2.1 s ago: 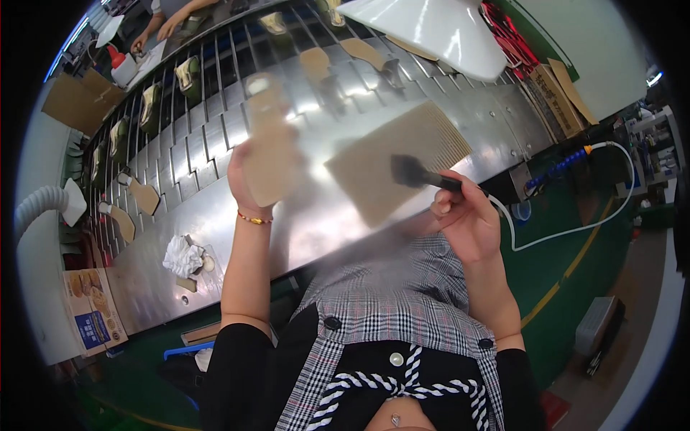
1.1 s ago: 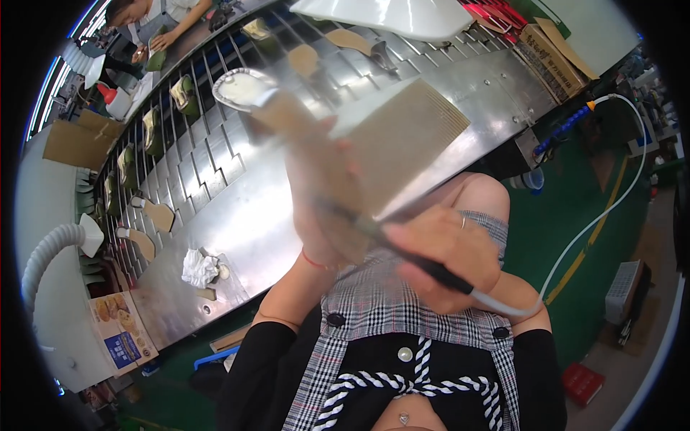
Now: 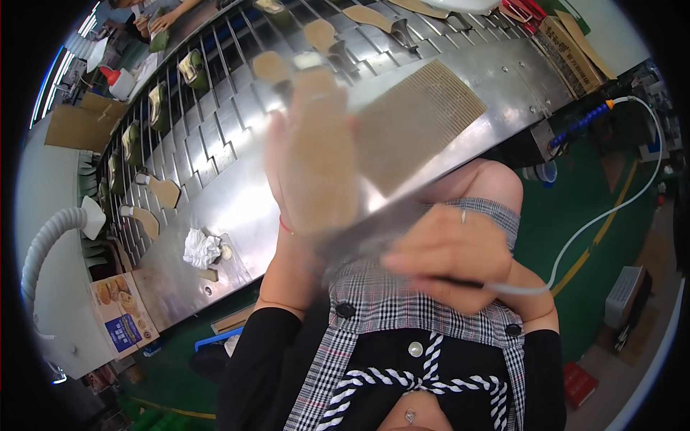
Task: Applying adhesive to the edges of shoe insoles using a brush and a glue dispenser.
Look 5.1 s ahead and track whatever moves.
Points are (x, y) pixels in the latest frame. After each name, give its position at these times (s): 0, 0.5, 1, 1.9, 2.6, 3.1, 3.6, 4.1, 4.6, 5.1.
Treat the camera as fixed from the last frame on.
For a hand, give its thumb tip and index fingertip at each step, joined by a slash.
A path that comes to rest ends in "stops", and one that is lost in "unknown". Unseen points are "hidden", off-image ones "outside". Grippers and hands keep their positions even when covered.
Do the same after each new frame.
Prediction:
black glue brush with feed tube: (415, 272) (424, 272) (455, 236) (494, 153) (428, 259) (438, 219) (455, 200) (467, 188) (461, 146) (446, 152)
tan high-heeled shoe sole: (320, 156) (333, 164) (345, 172) (343, 193) (341, 106) (386, 140) (389, 140) (377, 140) (333, 122) (218, 103)
left hand: (272, 120)/(318, 87) (294, 114)/(365, 104) (275, 124)/(362, 110) (269, 164)/(340, 155) (372, 186)/(356, 163) (377, 198)/(367, 170) (359, 218)/(352, 177) (337, 229)/(324, 178) (306, 210)/(289, 164) (243, 127)/(241, 124)
right hand: (411, 270)/(390, 252) (444, 282)/(418, 271) (469, 243)/(449, 227) (517, 192)/(501, 156) (429, 256)/(416, 228) (454, 241)/(433, 218) (470, 230)/(453, 208) (479, 216)/(471, 184) (480, 176)/(464, 147) (466, 167)/(449, 141)

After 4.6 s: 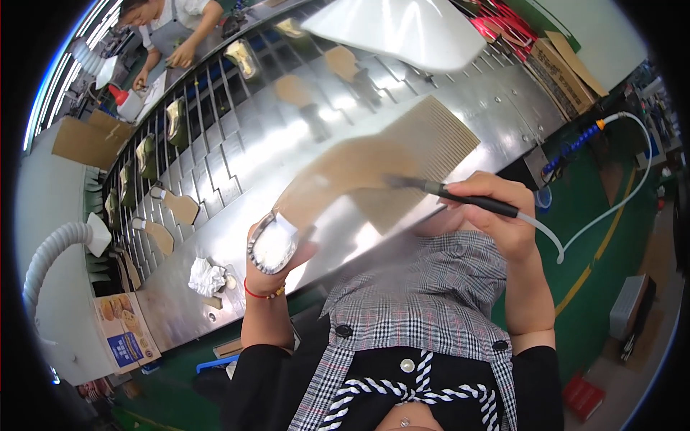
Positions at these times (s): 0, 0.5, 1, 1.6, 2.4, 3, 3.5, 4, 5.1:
black glue brush with feed tube: (453, 194) (439, 197) (448, 188) (442, 171) (392, 265) (379, 283) (385, 315) (402, 318) (433, 283)
tan high-heeled shoe sole: (334, 178) (222, 139) (232, 130) stops
tan high-heeled shoe sole: (179, 206) (179, 206) (182, 202) (167, 192) (322, 205) (289, 201) (290, 218) (298, 228) (328, 246)
left hand: (312, 249)/(295, 206) (251, 160)/(248, 156) (194, 200)/(181, 210) (152, 198)/(182, 152) (312, 187)/(361, 158) (262, 165)/(287, 123) (266, 162)/(310, 128) (285, 161)/(343, 142) (262, 192)/(352, 178)
right hand: (469, 221)/(455, 195) (458, 211)/(443, 186) (471, 184)/(451, 180) (482, 167)/(455, 164) (391, 277)/(388, 252) (388, 296)/(371, 279) (391, 327)/(363, 323) (420, 327)/(394, 326) (442, 301)/(422, 291)

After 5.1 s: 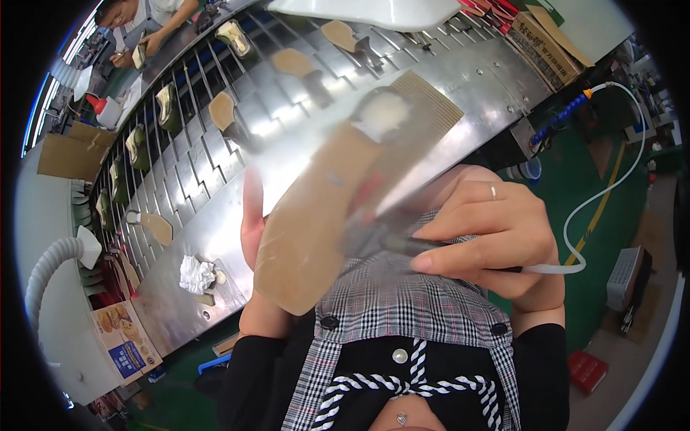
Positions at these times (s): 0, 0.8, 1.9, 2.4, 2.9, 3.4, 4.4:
black glue brush with feed tube: (431, 249) (467, 170) (395, 282) (406, 247) (431, 226) (456, 162) (369, 166)
tan high-heeled shoe sole: (318, 210) (308, 222) (330, 163) (334, 176) (324, 182) (247, 156) (296, 177)
left hand: (247, 174)/(337, 152) (238, 189)/(327, 171) (348, 219)/(331, 192) (333, 243)/(324, 203) (322, 260)/(308, 222) (260, 203)/(249, 182) (276, 227)/(303, 180)
right hand: (443, 268)/(421, 258) (493, 208)/(479, 169) (408, 287)/(385, 277) (425, 253)/(400, 244) (447, 243)/(430, 221) (502, 171)/(462, 149) (354, 218)/(339, 202)

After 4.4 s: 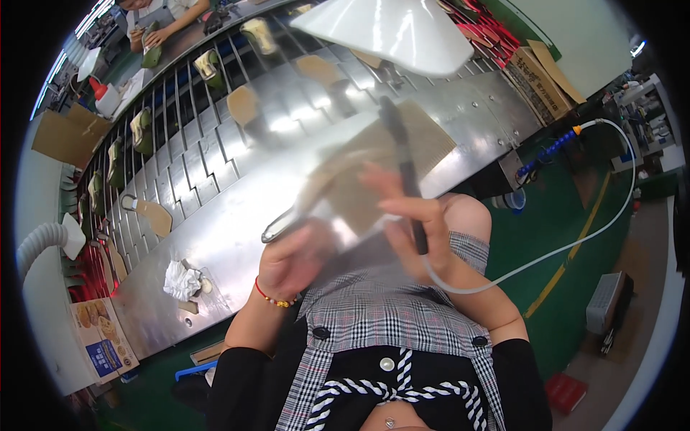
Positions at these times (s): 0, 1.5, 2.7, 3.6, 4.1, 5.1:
black glue brush with feed tube: (408, 176) (404, 167) (343, 317) (350, 314) (311, 340) (344, 263)
tan high-heeled shoe sole: (329, 181) (190, 142) stops
tan high-heeled shoe sole: (153, 215) (158, 184) (270, 195) (281, 213) (273, 209) (269, 234)
left hand: (306, 226)/(326, 188) (153, 179)/(154, 175) (257, 179)/(247, 135) (248, 168)/(292, 139) (231, 177)/(264, 133) (231, 182)/(292, 157)
right hand: (386, 221)/(382, 204) (441, 173)/(413, 161) (353, 319)/(334, 298) (369, 329)/(340, 315) (330, 349)/(298, 338) (365, 295)/(341, 278)

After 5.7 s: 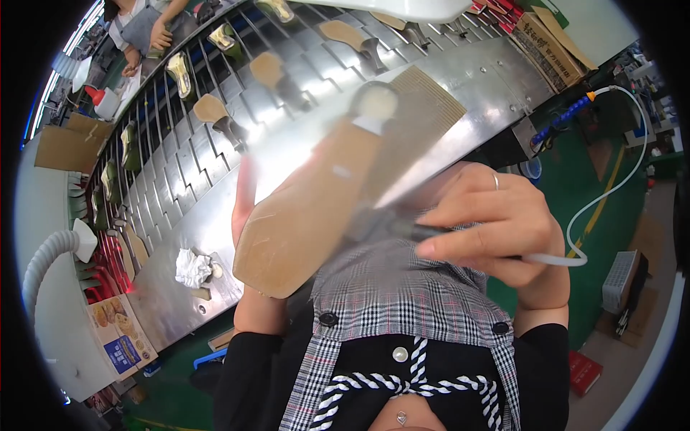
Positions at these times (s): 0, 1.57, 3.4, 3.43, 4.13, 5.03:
black glue brush with feed tube: (437, 235) (370, 286) (413, 223) (415, 213) (390, 174) (390, 160)
tan high-heeled shoe sole: (315, 205) (323, 143) (235, 152) (222, 142) (177, 152) (177, 152)
tan high-heeled shoe sole: (137, 248) (137, 248) (137, 248) (137, 248) (140, 239) (123, 215)
left hand: (242, 167)/(319, 150) (338, 201)/(316, 170) (224, 193)/(216, 173) (213, 185)/(203, 169) (153, 225)/(143, 229) (113, 216)/(118, 203)
right hand: (456, 252)/(435, 237) (387, 285)/(360, 270) (435, 256)/(413, 225) (437, 247)/(416, 216) (409, 190)/(394, 166) (433, 157)/(403, 152)

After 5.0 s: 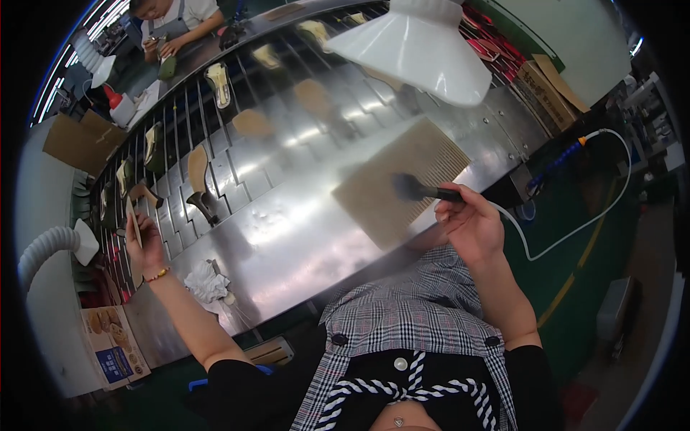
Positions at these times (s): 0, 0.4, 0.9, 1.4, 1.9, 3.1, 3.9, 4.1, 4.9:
black glue brush with feed tube: (433, 192) (439, 206) (405, 294) (407, 283) (413, 263) (444, 275) (464, 265) (467, 234) (430, 293)
tan high-heeled shoe sole: (135, 221) (305, 218) (368, 214) (336, 202) (324, 204) (356, 248) (341, 257) (337, 259) (347, 175)
left hand: (127, 218)/(135, 206) (264, 193)/(298, 165) (350, 199)/(361, 162) (291, 179)/(323, 157) (283, 172)/(317, 150) (306, 189)/(384, 188) (271, 210)/(362, 199) (270, 215)/(357, 204) (375, 253)/(370, 218)
right hand: (468, 190)/(445, 185) (470, 201)/(445, 197) (413, 295)/(412, 277) (416, 307)/(407, 289) (422, 297)/(412, 280) (468, 295)/(453, 286) (473, 280)/(463, 261) (477, 262)/(469, 244) (433, 290)/(428, 268)

